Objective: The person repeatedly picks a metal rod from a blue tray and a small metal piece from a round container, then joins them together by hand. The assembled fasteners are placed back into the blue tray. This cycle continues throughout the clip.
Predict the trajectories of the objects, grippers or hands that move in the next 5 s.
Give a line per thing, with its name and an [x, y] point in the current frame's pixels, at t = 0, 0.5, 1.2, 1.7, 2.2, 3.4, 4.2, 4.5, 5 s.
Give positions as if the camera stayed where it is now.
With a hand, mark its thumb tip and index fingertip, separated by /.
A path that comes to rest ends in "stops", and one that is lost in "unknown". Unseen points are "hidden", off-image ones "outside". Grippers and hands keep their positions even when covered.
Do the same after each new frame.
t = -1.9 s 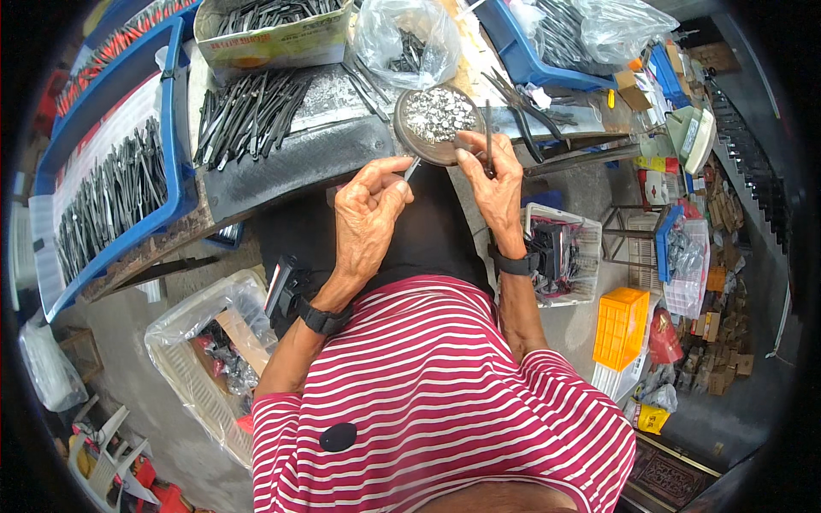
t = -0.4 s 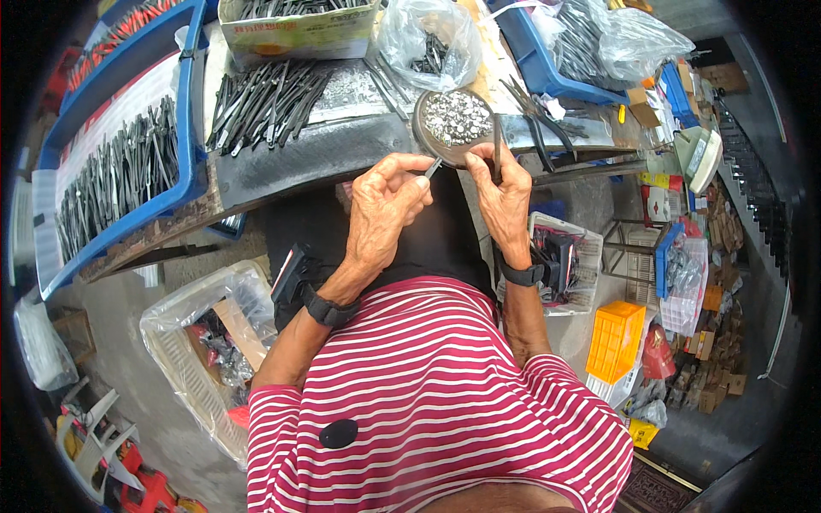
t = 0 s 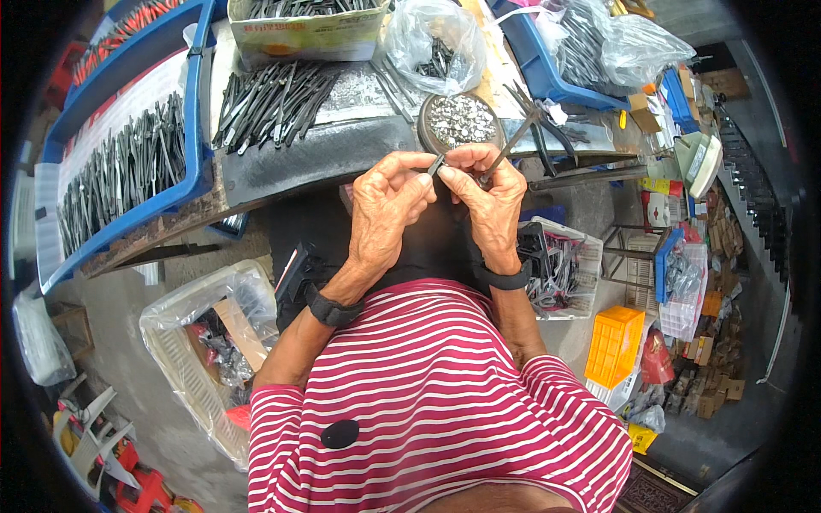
thin metal hand tool with a dark handle: [505, 151] [508, 156] [506, 140] [503, 125] [446, 57] [444, 123] [495, 157] [513, 153] [510, 149]
slim dark rod: [435, 167] [435, 167] [436, 143] [432, 136] [420, 139] [399, 127] [425, 147] [438, 159] [444, 162]
small dark hinge piece: hidden hidden hidden hidden hidden [416, 144] [436, 159] [455, 149] [456, 154]
left hand: [428, 178]/[433, 160] [429, 180]/[434, 162] [428, 155]/[436, 134] [425, 150]/[430, 131] [416, 149]/[419, 130] [398, 143]/[396, 122] [424, 162]/[425, 138] [430, 173]/[436, 150] [431, 178]/[437, 159]
right hand: [444, 168]/[451, 157] [445, 167]/[456, 152] [452, 137]/[458, 113] [463, 115]/[456, 105] [452, 66]/[456, 63] [429, 146]/[428, 135] [453, 157]/[446, 150] [482, 138]/[473, 136] [473, 138]/[464, 133]

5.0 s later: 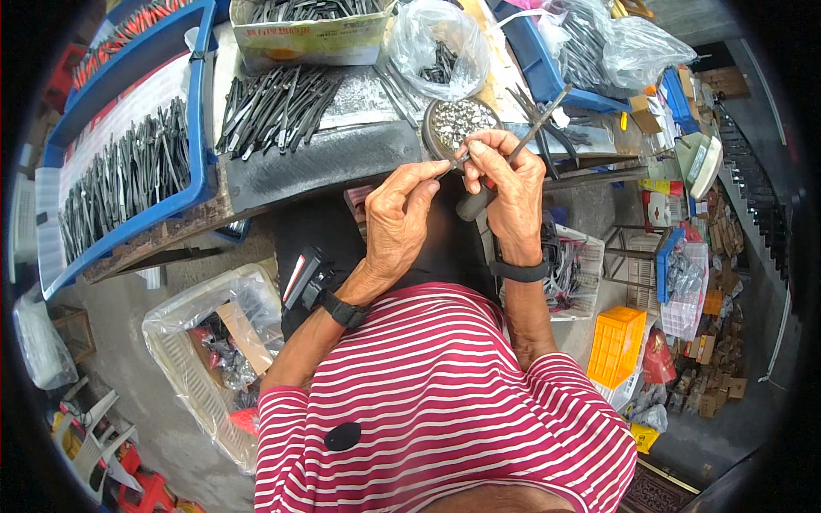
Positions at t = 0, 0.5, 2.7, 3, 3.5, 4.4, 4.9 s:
thin metal hand tool with a dark handle: [514, 154] [514, 153] [513, 94] [525, 58] [506, 67] [518, 105] [488, 113]
slim dark rod: [449, 167] [450, 168] [405, 122] [408, 123] [406, 130] [410, 110] [434, 137]
small dark hinge piece: [460, 159] [461, 160] [420, 109] [423, 112] [421, 106] [420, 95] [441, 122]
left hand: [436, 183]/[442, 164] [435, 183]/[443, 165] [399, 132]/[399, 122] [401, 135]/[401, 127] [402, 135]/[400, 128] [407, 129]/[406, 115] [426, 153]/[432, 135]
right hand: [478, 143]/[469, 138] [474, 145]/[468, 141] [513, 61]/[492, 48] [495, 53]/[484, 30] [486, 64]/[481, 46] [489, 101]/[480, 96] [440, 141]/[448, 132]

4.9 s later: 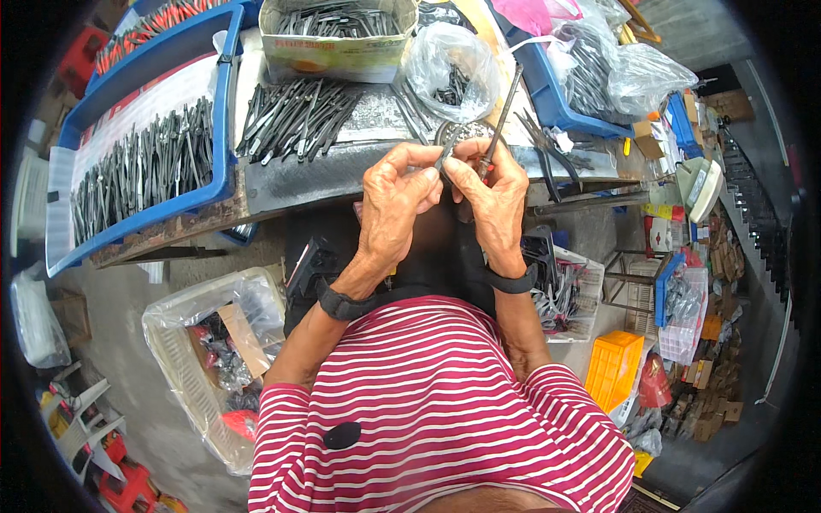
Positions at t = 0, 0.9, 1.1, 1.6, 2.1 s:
thin metal hand tool with a dark handle: [495, 136] [500, 154] [493, 161] [481, 164] [493, 148]
slim dark rod: [444, 156] [455, 172] [440, 177] [437, 185] hidden
small dark hinge piece: [452, 142] [465, 157] hidden hidden hidden
left hand: [436, 171]/[443, 154] [446, 184]/[455, 172] [443, 181]/[452, 166] [444, 186]/[453, 173] [338, 119]/[348, 108]
right hand: [449, 160]/[457, 152] [470, 158]/[461, 155] [461, 166]/[459, 165] [455, 167]/[454, 185] [467, 168]/[460, 182]

